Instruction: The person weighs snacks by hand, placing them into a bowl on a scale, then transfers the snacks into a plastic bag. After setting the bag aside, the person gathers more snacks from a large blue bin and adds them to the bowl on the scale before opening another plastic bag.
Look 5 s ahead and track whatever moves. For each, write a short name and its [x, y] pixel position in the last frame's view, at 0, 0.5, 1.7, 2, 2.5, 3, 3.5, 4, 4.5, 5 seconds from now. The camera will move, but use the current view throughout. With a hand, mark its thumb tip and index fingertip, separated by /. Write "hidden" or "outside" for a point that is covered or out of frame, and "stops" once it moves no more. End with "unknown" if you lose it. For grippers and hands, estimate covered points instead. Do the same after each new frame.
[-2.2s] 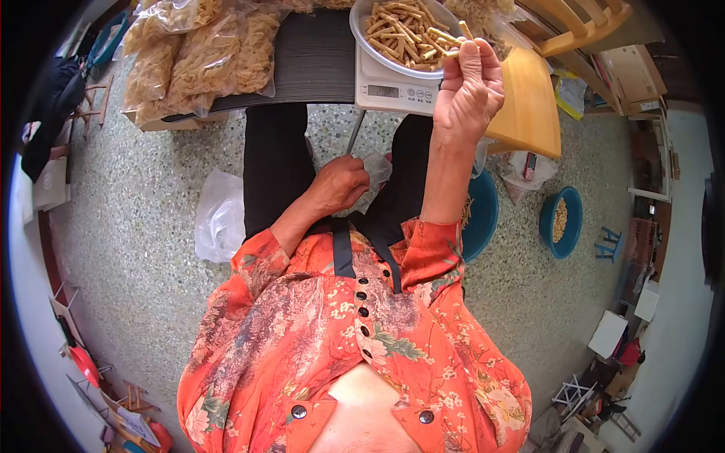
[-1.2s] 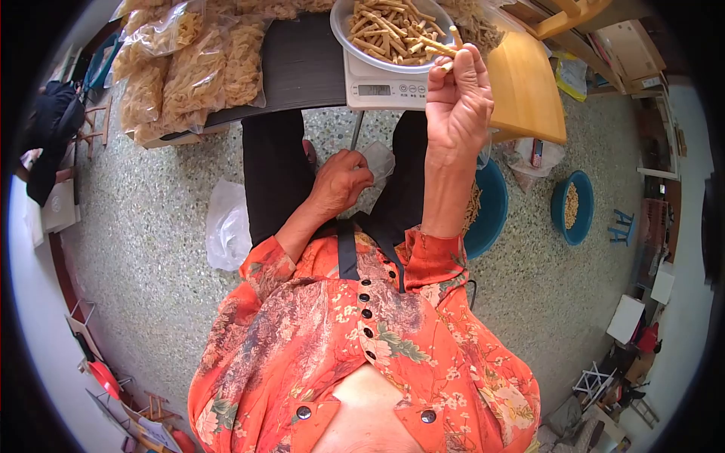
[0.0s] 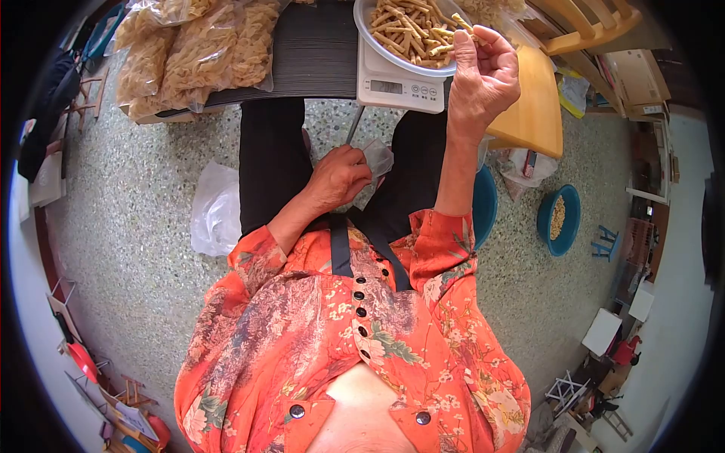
small bunch of snack sticks: [458, 32] [463, 43] [443, 32] [450, 35] [464, 59] [481, 172] hidden hidden hidden hidden
small clear plastic bag: [377, 160] [376, 160] [375, 164] [375, 166] [373, 164] [366, 153] [366, 150] [362, 150] [349, 142] [343, 132]
left hand: [365, 182]/[365, 179] [365, 184]/[364, 182] [363, 193]/[365, 190] [367, 193]/[366, 189] [364, 189]/[362, 185] [357, 178]/[358, 174] [360, 176]/[356, 172] [348, 176]/[350, 170] [342, 166]/[345, 162] [366, 21]/[378, 12]
right hand: [459, 32]/[475, 30] [462, 45]/[479, 45] [431, 39]/[455, 36] [439, 40]/[462, 38] [468, 62]/[485, 59] [481, 173]/[489, 170] [444, 177]/[449, 167] [362, 179]/[361, 164] [365, 160]/[355, 154] [357, 145]/[348, 140]

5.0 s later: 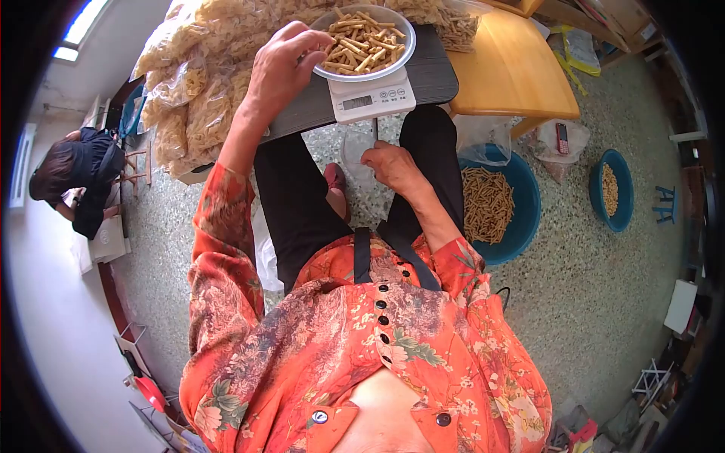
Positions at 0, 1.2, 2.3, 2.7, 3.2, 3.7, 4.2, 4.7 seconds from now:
left hand: [321, 52]/[327, 41] [254, 45]/[264, 44] [335, 33]/[339, 16] [340, 21]/[343, 14] [355, 27]/[346, 19] [351, 23]/[344, 17] outside/[310, 2] outside/[308, 6]

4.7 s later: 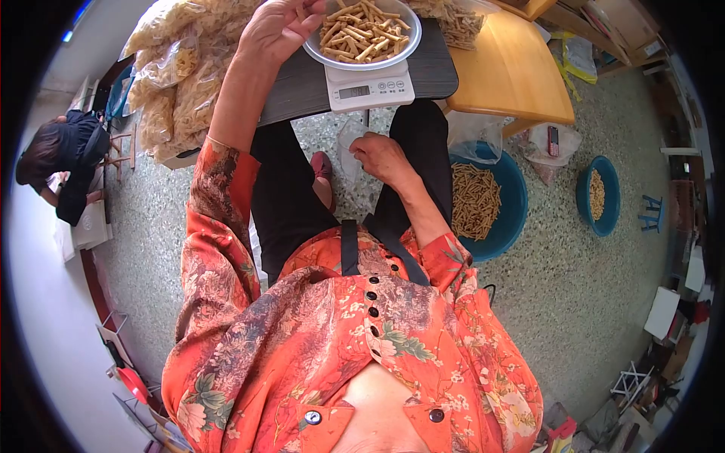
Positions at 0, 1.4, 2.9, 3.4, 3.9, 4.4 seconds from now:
left hand: outside [342, 4]/[347, 4] [355, 180]/[353, 169] [353, 182]/[351, 175] [351, 172]/[347, 168] [365, 176]/[362, 172]
right hand: [358, 153]/[354, 151] [357, 152]/[353, 150] [371, 173]/[368, 166] [367, 175]/[364, 171] [375, 168]/[376, 158] [378, 162]/[385, 170]

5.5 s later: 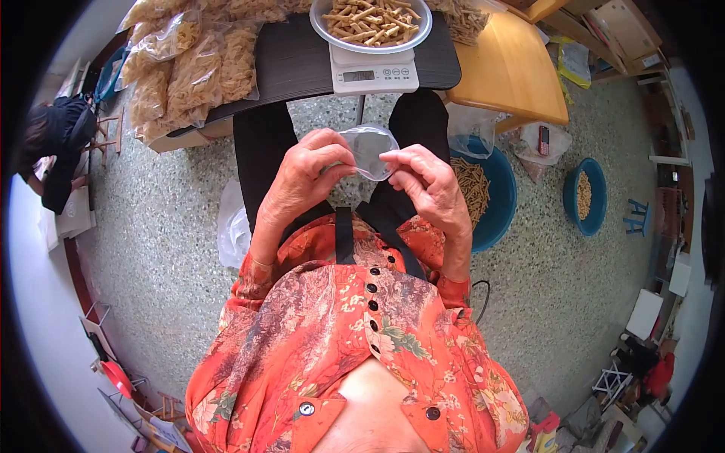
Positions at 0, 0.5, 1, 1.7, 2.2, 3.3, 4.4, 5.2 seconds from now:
small clear plastic bag: [368, 152] [365, 155] [379, 160] [477, 54] [481, 36] [463, 32] [454, 38] [454, 37]
left hand: [351, 172]/[348, 163] [347, 184]/[342, 180] [353, 169]/[353, 170] [361, 156]/[365, 143] [365, 155]/[368, 145] outside outside [476, 17]/[486, 5]
right hand: [395, 171]/[385, 159] [388, 184]/[383, 173] [394, 177]/[386, 169] [493, 66]/[498, 58] [490, 52]/[494, 44] [474, 60]/[471, 49] [465, 60]/[460, 50] [444, 71]/[443, 62]

